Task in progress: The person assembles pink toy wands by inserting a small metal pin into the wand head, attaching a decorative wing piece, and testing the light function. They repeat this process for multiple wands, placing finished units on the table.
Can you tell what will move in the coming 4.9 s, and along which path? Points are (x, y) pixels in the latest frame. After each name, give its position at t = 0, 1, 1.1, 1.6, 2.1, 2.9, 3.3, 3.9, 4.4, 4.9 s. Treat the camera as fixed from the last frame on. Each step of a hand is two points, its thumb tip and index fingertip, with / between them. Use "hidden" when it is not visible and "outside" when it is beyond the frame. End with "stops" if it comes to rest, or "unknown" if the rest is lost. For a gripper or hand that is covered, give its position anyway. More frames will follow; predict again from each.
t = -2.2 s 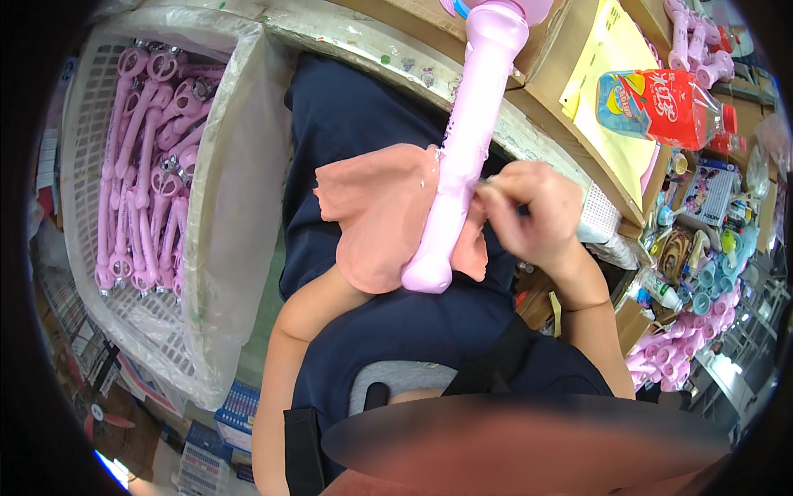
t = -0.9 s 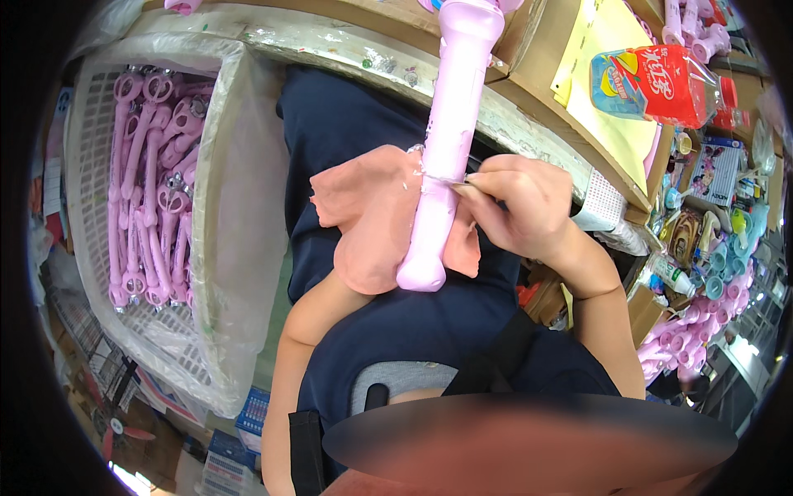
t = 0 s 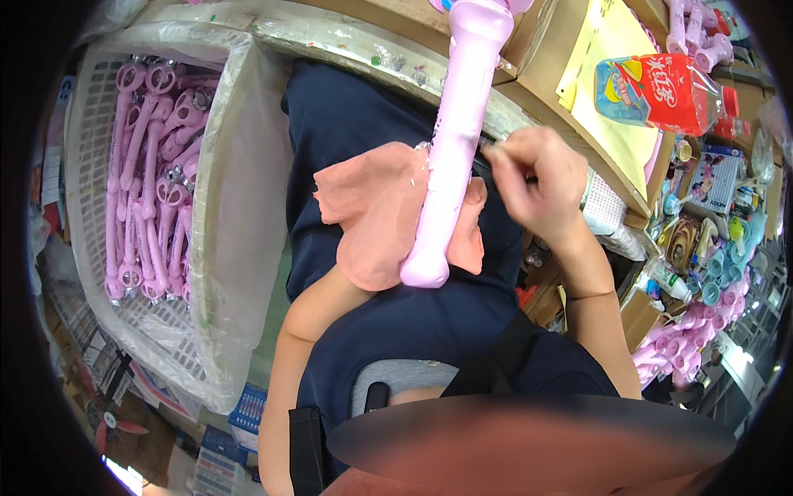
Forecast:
pink toy wand with silver crown: (458, 124) (452, 105) (451, 97) (434, 88) (434, 94) (444, 98) (438, 105) (459, 106) (524, 93) (496, 63)
salmon-colored cloth: (380, 213) (370, 208) (371, 203) (415, 211) (417, 213) (369, 192) (348, 186) (291, 211) (226, 274) (279, 243)
small scraper knife: (486, 144) (586, 135) (590, 181) (613, 257) (562, 273) (556, 155) stops
left hand: (432, 165)/(468, 162) (419, 147)/(457, 187) (406, 141)/(448, 180) (392, 165)/(428, 158) (398, 152)/(436, 163) (419, 187)/(418, 149) (406, 179)/(409, 162) (269, 171)/(305, 145) (216, 219)/(216, 185) (317, 200)/(303, 181)
right hand: (471, 171)/(486, 165) (579, 139)/(585, 143) (587, 188)/(588, 189) (628, 250)/(624, 249) (567, 265)/(565, 267) (550, 172)/(557, 163) (423, 267)/(411, 235) (434, 127)/(429, 90) (511, 107)/(499, 61) (438, 77)/(451, 38)

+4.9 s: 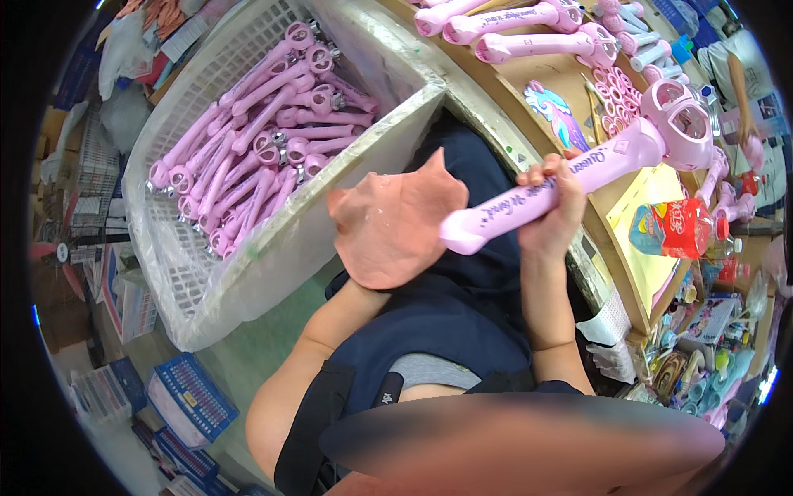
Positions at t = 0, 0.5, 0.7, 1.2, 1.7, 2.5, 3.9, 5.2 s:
pink toy wand with silver crown: (585, 172) (534, 158) (482, 192) (450, 209) (484, 171) (464, 185) (411, 150) (369, 190)
salmon-colored cloth: (394, 223) (429, 248) (404, 193) (380, 185) (420, 182) (409, 188) (385, 150) (379, 174)
left hand: (440, 210)/(442, 192) (460, 205)/(495, 227) (382, 134)/(460, 147) (451, 142)/(445, 125) (467, 172)/(471, 155) (463, 182)/(465, 166) (370, 86)/(437, 105) (324, 126)/(359, 105)
right hand: (557, 168)/(566, 152) (522, 215)/(498, 193) (510, 236)/(467, 236) (459, 245)/(444, 239) (485, 173)/(459, 182) (461, 185)/(442, 192) (467, 206)/(469, 196) (620, 248)/(613, 271)

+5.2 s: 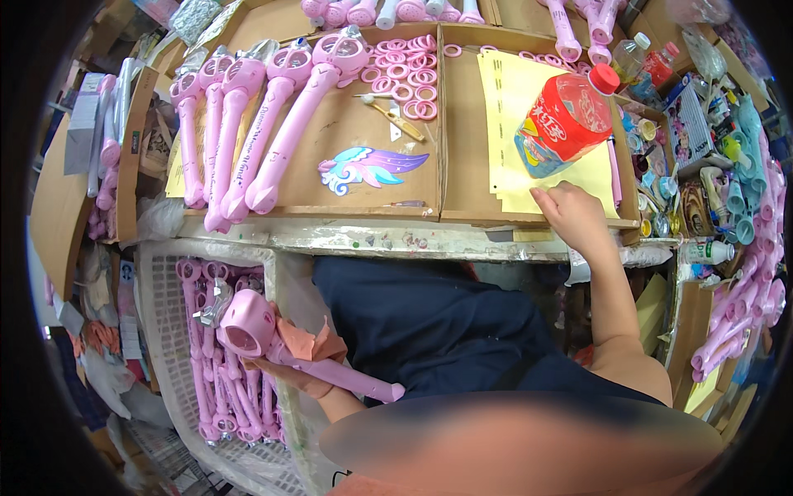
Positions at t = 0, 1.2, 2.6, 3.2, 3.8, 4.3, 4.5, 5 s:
pink toy wand with silver crown: (310, 362) (304, 367) (299, 388) (318, 351) (320, 353) (307, 365) (306, 371) (318, 361)
salmon-colored cloth: (305, 346) (316, 364) (282, 403) (307, 376) (312, 381) (301, 392) (296, 393) (309, 390)
thin metal pin tool: (406, 203) hidden (325, 327) (324, 322) (335, 316) (345, 301) (338, 323) (339, 325)
left hand: (241, 363)/(250, 313) (254, 348)/(290, 330) (244, 381)/(298, 354) (311, 341)/(306, 338) (313, 343)/(308, 341) (283, 353)/(294, 348) (267, 360)/(286, 346) (310, 346)/(317, 343)
right hand: (534, 193)/(553, 210) (373, 195)/(406, 188) (353, 337)/(333, 331) (342, 335)/(332, 324) (350, 325)/(343, 315) (367, 315)/(366, 301) (358, 335)/(357, 323) (353, 339)/(349, 329)

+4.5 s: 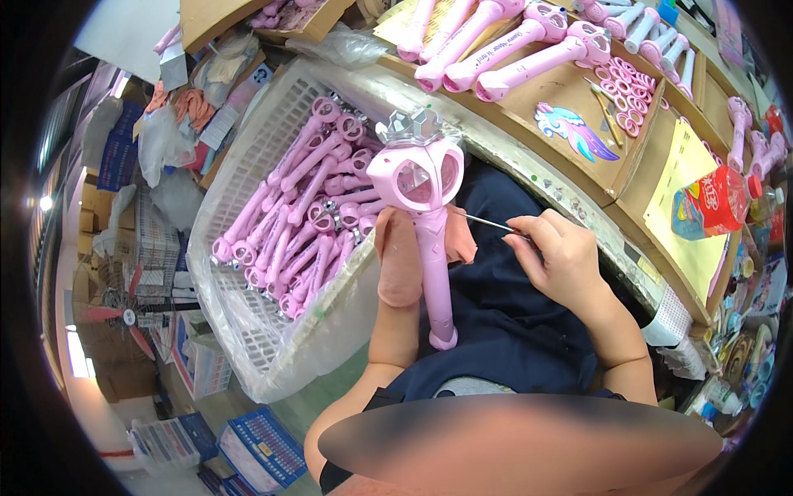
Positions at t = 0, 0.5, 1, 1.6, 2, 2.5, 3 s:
pink toy wand with silver crown: (431, 241) (442, 242) (443, 251) (442, 252) (420, 239) (436, 214) (434, 225)
salmon-colored cloth: (400, 254) (409, 263) (411, 269) (410, 268) (400, 270) (423, 255) (386, 238)
thin metal pin tool: (488, 222) (485, 226) (494, 234) (493, 240) (545, 206) (510, 234) (509, 269)
left hand: (403, 206)/(431, 207) (451, 223)/(451, 228) (427, 240)/(428, 232) (455, 236)/(439, 222) (418, 238)/(456, 250) (453, 220)/(463, 232) (364, 193)/(448, 190)
right hand: (511, 239)/(520, 228) (499, 241)/(506, 230) (505, 249)/(513, 238) (507, 251)/(506, 249) (538, 221)/(534, 215) (486, 282)/(500, 260) (462, 308)/(490, 283)

